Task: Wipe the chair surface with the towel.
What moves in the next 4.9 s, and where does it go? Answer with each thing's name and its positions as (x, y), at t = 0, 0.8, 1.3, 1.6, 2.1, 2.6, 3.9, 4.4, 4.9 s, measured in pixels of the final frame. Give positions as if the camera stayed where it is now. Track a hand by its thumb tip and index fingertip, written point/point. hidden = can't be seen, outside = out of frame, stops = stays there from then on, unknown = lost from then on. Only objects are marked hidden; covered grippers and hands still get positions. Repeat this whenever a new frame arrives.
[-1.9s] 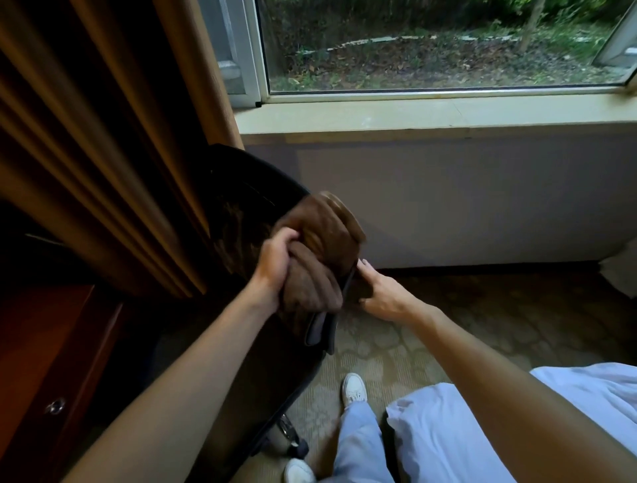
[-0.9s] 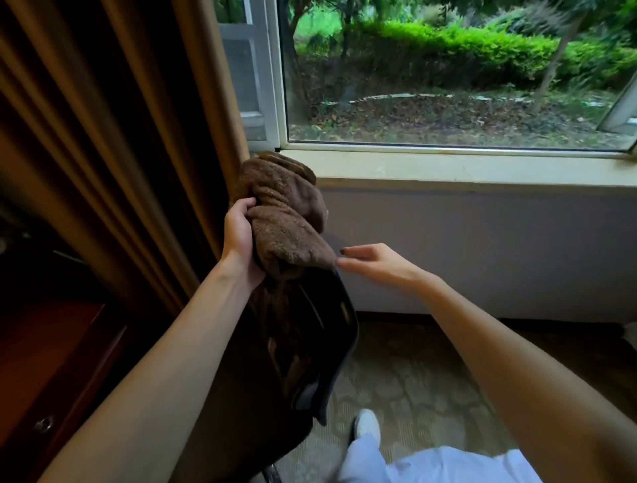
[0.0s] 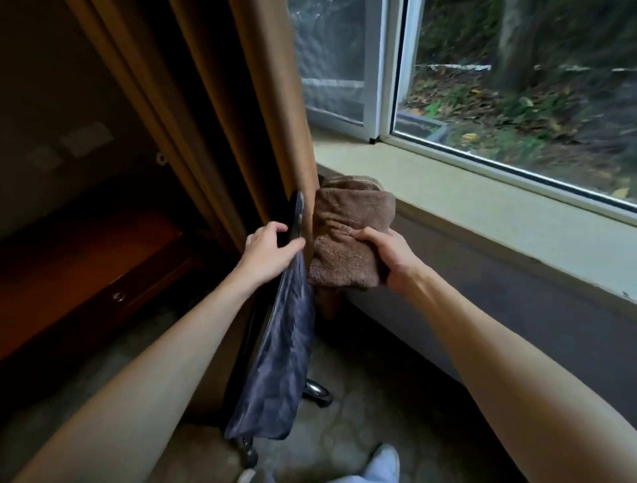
brown towel: (350, 231) (327, 286) (297, 324) (263, 385) outside (213, 470) hidden hidden (171, 453)
black swivel office chair: (274, 344) (227, 402) (202, 461) outside outside outside hidden hidden (177, 461)
left hand: (304, 239)/(286, 230) (275, 302)/(262, 278) (234, 372)/(240, 359) (179, 421)/(188, 389) outside/(79, 466) outside/(41, 482) unknown
right hand: (351, 237)/(353, 233) (319, 291)/(331, 278) (286, 334)/(302, 311) (248, 397)/(268, 374) outside/(249, 479) outside/(224, 436) unknown

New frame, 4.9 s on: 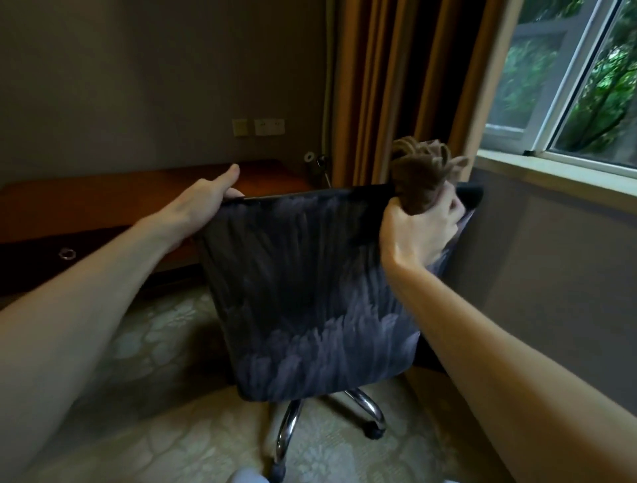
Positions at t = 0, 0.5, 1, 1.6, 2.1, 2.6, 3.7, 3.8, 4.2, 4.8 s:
brown towel: (420, 189) (300, 214) (486, 195) (483, 206) (476, 214) (467, 223) (448, 248) (473, 245) (397, 215) (424, 216)
black swivel office chair: (323, 299) (346, 304) (331, 306) (314, 302) (302, 302) (311, 303) (325, 301) (323, 302) (330, 302) (344, 321)
left hand: (237, 167)/(253, 209) (232, 167)/(254, 209) (222, 169)/(244, 209) (170, 177)/(156, 190) (171, 177)/(161, 190) (170, 176)/(156, 191) (213, 182)/(198, 200) (207, 183)/(193, 200) (224, 188)/(212, 206) (227, 182)/(286, 223)
right hand: (403, 199)/(437, 179) (287, 239)/(306, 202) (472, 204)/(508, 176) (476, 218)/(484, 192) unknown

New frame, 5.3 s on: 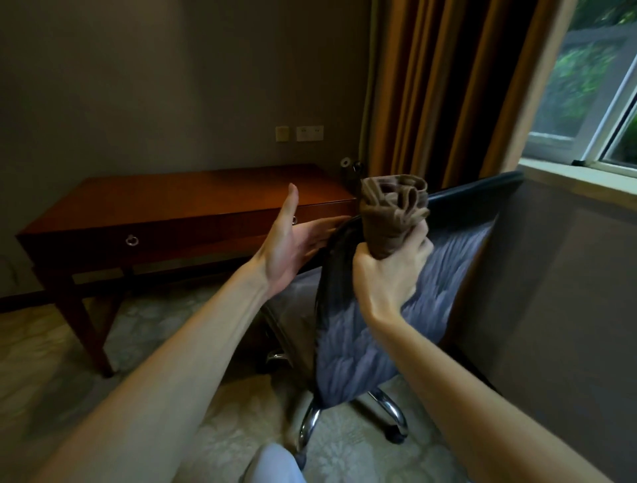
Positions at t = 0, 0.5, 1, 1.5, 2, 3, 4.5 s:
brown towel: (391, 224) (425, 212) (330, 271) (332, 227) (315, 276) (328, 210) (318, 283)
black swivel office chair: (373, 309) (376, 310) (378, 301) (374, 296) (365, 295) (354, 291) (345, 279)
left hand: (297, 188)/(353, 223) (290, 195)/(356, 229) (267, 196)/(327, 228) (253, 201)/(308, 225) (257, 222)/(276, 220) (263, 216)/(273, 217) (248, 225)/(254, 224)
right hand: (366, 245)/(413, 217) (411, 242)/(444, 195) (329, 303)/(320, 260) (324, 250)/(309, 215) (316, 286)/(298, 264) (323, 231)/(322, 192) (315, 299)/(300, 273)

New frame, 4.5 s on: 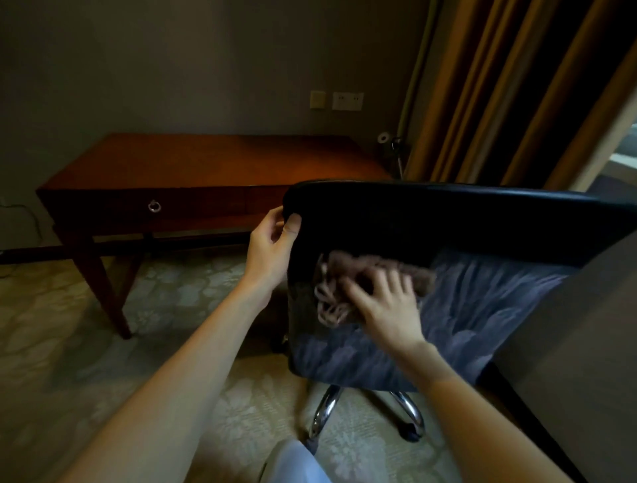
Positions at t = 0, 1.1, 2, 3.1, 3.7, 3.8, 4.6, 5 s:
brown towel: (366, 284) (421, 293) (424, 296) (505, 268) (494, 288) (480, 288) (410, 372) (636, 361)
black swivel office chair: (408, 289) (414, 301) (405, 298) (411, 336) (410, 349) (409, 350) (405, 386) (426, 406)
left hand: (297, 212)/(301, 209) (340, 223)/(342, 158) (403, 219)/(418, 174) (392, 217)/(428, 182) (409, 224)/(441, 185) (404, 224)/(443, 184) (379, 257)/(416, 192) (483, 291)/(512, 229)
right hand: (360, 301)/(347, 271) (413, 311)/(395, 276) (410, 316)/(399, 282) (490, 301)/(491, 246) (473, 316)/(470, 260) (459, 312)/(455, 260) (400, 388)/(378, 351) (586, 381)/(608, 328)

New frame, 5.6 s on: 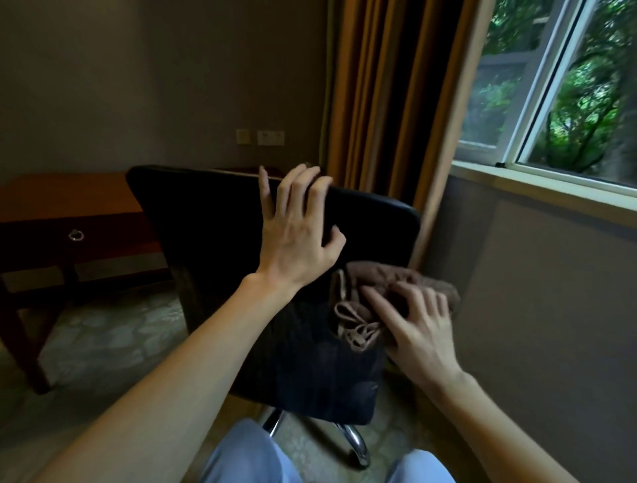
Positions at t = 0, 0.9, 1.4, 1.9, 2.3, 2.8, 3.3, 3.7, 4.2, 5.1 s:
brown towel: (386, 299) (370, 304) (338, 347) (371, 307) (368, 355) (368, 285) (373, 348) (370, 274) (373, 340) (348, 347)
black swivel office chair: (294, 304) (281, 316) (278, 303) (283, 304) (292, 295) (290, 299) (302, 293) (301, 292) (301, 291) (298, 288)
left hand: (336, 225)/(328, 181) (338, 242)/(297, 182) (325, 239)/(294, 185) (345, 239)/(319, 187) (344, 237)/(344, 191) (332, 221)/(316, 163) (353, 223)/(360, 170) (316, 213)/(299, 166) (315, 211)/(297, 167) (309, 211)/(290, 171)
right hand: (380, 321)/(372, 280) (368, 314)/(384, 280) (340, 365)/(345, 330) (367, 323)/(381, 288) (365, 373)/(366, 338) (372, 299)/(378, 268) (374, 372)/(367, 332) (373, 289)/(385, 255) (376, 360)/(358, 327) (349, 362)/(328, 337)

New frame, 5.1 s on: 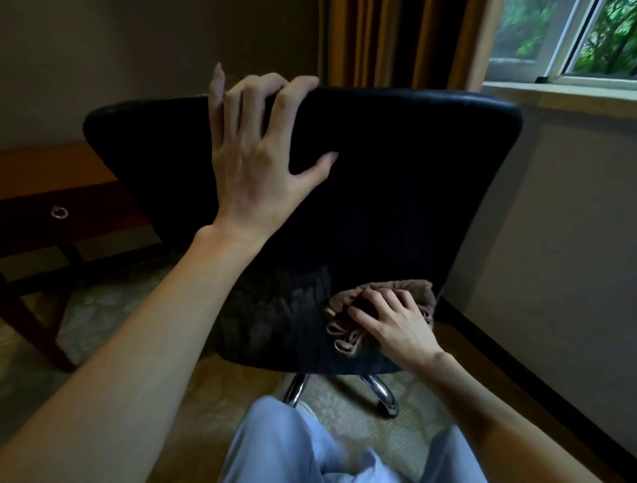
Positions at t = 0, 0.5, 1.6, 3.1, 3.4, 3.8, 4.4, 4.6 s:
brown towel: (378, 311) (361, 252) (353, 224) (336, 317) (325, 306) (316, 230) (320, 325) (301, 284)
black swivel office chair: (318, 249) (317, 251) (331, 253) (327, 247) (327, 250) (337, 254) (327, 254) (322, 255)
left hand: (323, 143)/(291, 84) (292, 133)/(240, 88) (284, 142)/(235, 97) (245, 146)/(223, 102) (254, 144)/(235, 104) (253, 155)/(222, 112) (238, 159)/(208, 117) (238, 160)/(213, 118)
right hand: (380, 327)/(354, 302) (350, 260)/(347, 227) (345, 237)/(343, 202) (327, 335)/(314, 308) (318, 318)/(317, 287) (303, 242)/(305, 207) (318, 345)/(307, 314) (297, 292)/(298, 261)

